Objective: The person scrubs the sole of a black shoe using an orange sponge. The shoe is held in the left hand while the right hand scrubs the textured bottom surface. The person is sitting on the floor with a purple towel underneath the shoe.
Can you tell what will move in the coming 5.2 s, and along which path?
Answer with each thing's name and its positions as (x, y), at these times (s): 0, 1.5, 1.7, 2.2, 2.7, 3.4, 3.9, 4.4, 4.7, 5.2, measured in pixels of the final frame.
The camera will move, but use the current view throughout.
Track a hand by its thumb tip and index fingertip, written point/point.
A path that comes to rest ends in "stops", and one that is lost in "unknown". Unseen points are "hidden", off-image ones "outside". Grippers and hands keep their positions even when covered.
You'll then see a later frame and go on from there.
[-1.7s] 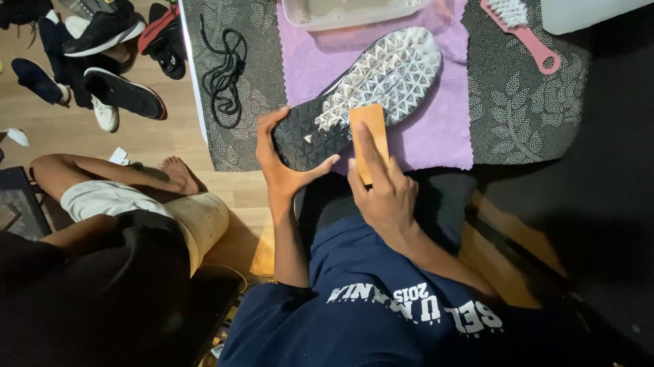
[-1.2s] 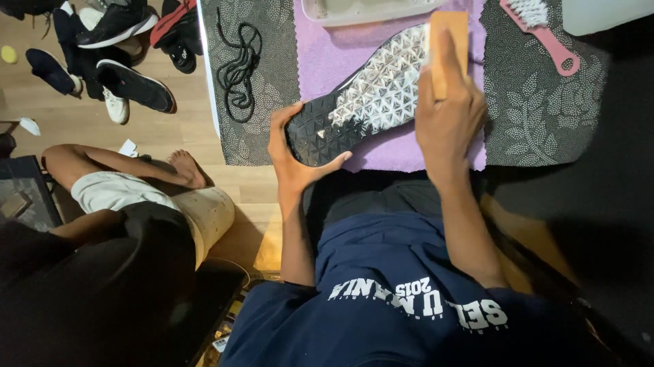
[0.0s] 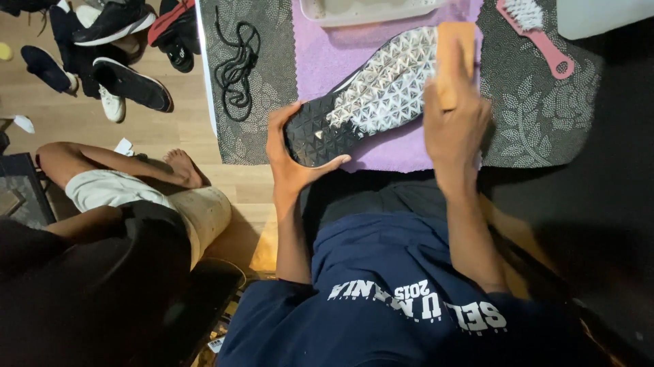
black shoe with textured sole: (368, 96) (354, 110) (367, 103) (376, 96) (371, 94) (367, 104) (375, 104) stops
orange scrub brush: (455, 63) (486, 56) (454, 98) (383, 132) (374, 131) (415, 95) (335, 166) (454, 81) (355, 152) (452, 65)
left hand: (347, 154)/(295, 106) (332, 164)/(278, 121) (346, 159)/(292, 115) (357, 157)/(296, 111) (353, 159)/(298, 114) (352, 158)/(297, 115) (312, 146)/(300, 119) (353, 158)/(299, 117) (333, 166)/(303, 118) (353, 160)/(300, 117)
right hand: (429, 80)/(454, 49) (470, 73)/(497, 31) (451, 121)/(464, 75) (382, 148)/(397, 127) (366, 148)/(388, 111) (397, 123)/(403, 72) (307, 183)/(320, 159) (422, 91)/(447, 60) (327, 169)/(344, 142) (426, 76)/(442, 50)

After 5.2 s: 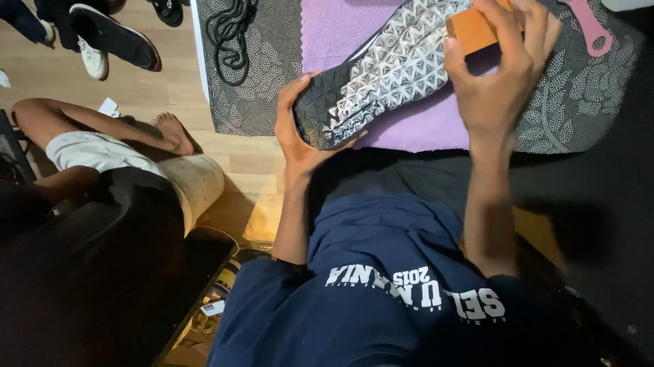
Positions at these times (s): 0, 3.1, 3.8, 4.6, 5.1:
black shoe with textured sole: (386, 71) (399, 62) (408, 59) (407, 62) (407, 69)
orange scrub brush: (484, 24) outside (335, 104) (348, 118) (469, 35)
left hand: (360, 133)/(304, 80) (366, 137)/(308, 45) (338, 95)/(333, 61) (339, 100)/(335, 65) (375, 130)/(334, 66)
right hand: (451, 38)/(475, 6) (406, 6)/outside (301, 126)/(315, 99) (313, 148)/(330, 112) (430, 49)/(458, 15)

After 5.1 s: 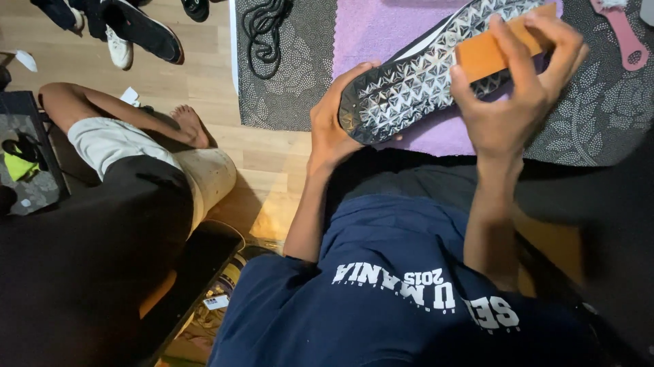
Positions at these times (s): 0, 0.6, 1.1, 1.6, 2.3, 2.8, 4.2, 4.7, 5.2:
black shoe with textured sole: (439, 73) (434, 56) (445, 65) (439, 72) (429, 79) (444, 69) (444, 75) (447, 57) (453, 60)
orange scrub brush: (504, 44) (419, 98) (384, 115) (527, 38) (465, 48) (358, 109) (508, 30) (478, 79) (455, 108)
left hand: (401, 131)/(367, 67) (386, 113)/(367, 68) (364, 99)/(369, 68) (396, 128)/(367, 70) (389, 131)/(367, 75) (377, 123)/(363, 76) (394, 128)/(376, 76) (398, 122)/(368, 68) (395, 122)/(368, 65)
right hand: (462, 55)/(496, 24) (382, 122)/(398, 95) (349, 144)/(358, 113) (486, 39)/(520, 14) (430, 51)/(450, 30) (322, 131)/(332, 112) (459, 48)/(494, 26) (439, 101)/(454, 80) (420, 123)/(428, 102)

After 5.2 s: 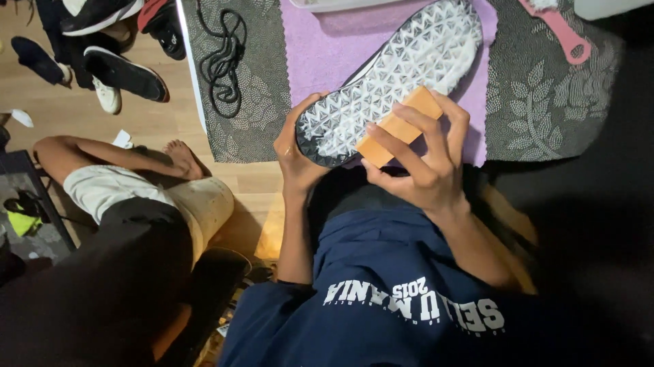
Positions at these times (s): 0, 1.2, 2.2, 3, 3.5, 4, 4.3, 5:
black shoe with textured sole: (391, 84) (383, 82) (388, 89) (388, 82) (387, 82) (392, 74) (375, 96) (377, 109)
orange scrub brush: (400, 127) (424, 89) (340, 154) (357, 111) (306, 136) (323, 130) (323, 166) (404, 61)
left hand: (348, 147)/(314, 98) (352, 144)/(312, 98) (316, 124)/(313, 98) (342, 140)/(315, 100) (338, 138)/(305, 102) (348, 140)/(310, 100) (322, 130)/(317, 103) (357, 146)/(318, 109)
right hand: (372, 145)/(372, 127) (388, 102)/(401, 71) (318, 169)/(311, 159) (332, 126)/(332, 109) (310, 176)/(287, 137) (318, 139)/(313, 130) (326, 202)/(305, 178) (386, 92)/(393, 44)

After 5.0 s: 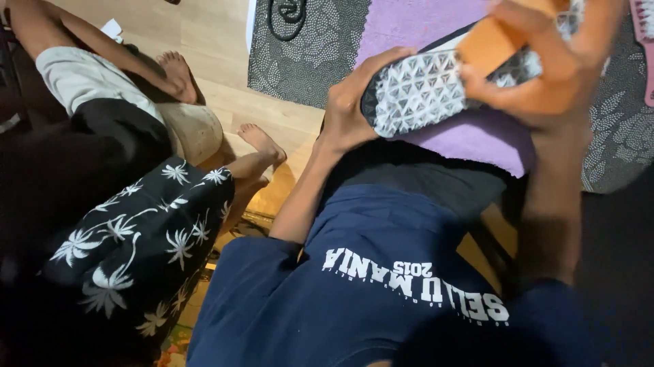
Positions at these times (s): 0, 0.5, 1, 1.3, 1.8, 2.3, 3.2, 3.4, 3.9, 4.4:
black shoe with textured sole: (462, 76) (492, 52) (478, 43) (487, 50) (475, 57) (493, 51) (481, 38) (485, 47) (493, 47) (483, 40)
orange scrub brush: (506, 33) (559, 62) (454, 99) outside (477, 38) outside (491, 71) (564, 32) (517, 103) (398, 106)
left hand: (416, 112)/(398, 54) (420, 127)/(406, 54) (410, 103)/(391, 49) (406, 113)/(393, 51) (398, 109)/(389, 55) (411, 124)/(396, 55) (409, 109)/(389, 49) (413, 117)/(392, 50) (413, 119)/(393, 48) (359, 92)/(372, 52)
right hand: (466, 63)/(507, 7) (508, 64)/(561, 36) (415, 130)/(440, 106) (534, 17)/outside (431, 76)/(468, 33) outside (439, 89)/(472, 63) (508, 44)/(566, 4) (469, 107)/(499, 91) (369, 124)/(379, 107)

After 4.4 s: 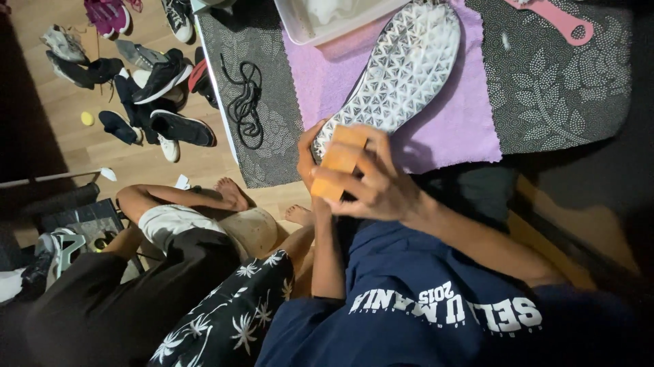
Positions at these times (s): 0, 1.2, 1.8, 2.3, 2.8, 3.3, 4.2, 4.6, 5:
black shoe with textured sole: (388, 87) (386, 83) (385, 93) (381, 101) (379, 98) (375, 101) (381, 96) (379, 99) (384, 93)
orange scrub brush: (339, 163) (366, 129) (418, 109) (427, 68) (405, 110) (414, 75) (376, 109) (402, 83) (356, 120)
left hand: (314, 164)/(318, 131) (357, 167)/(323, 130) (367, 163)/(325, 129) (368, 158)/(327, 130) (366, 156)/(326, 128) (366, 154)/(325, 129) (360, 150)/(327, 129) (364, 152)/(326, 128) (370, 160)/(325, 127)
right hand: (328, 183)/(320, 172) (349, 154)/(346, 136) (388, 133)/(394, 100) (399, 100)/(408, 61) (383, 141)/(382, 100) (387, 111)/(393, 64) (350, 142)/(355, 97) (373, 119)/(381, 77) (336, 157)/(339, 105)

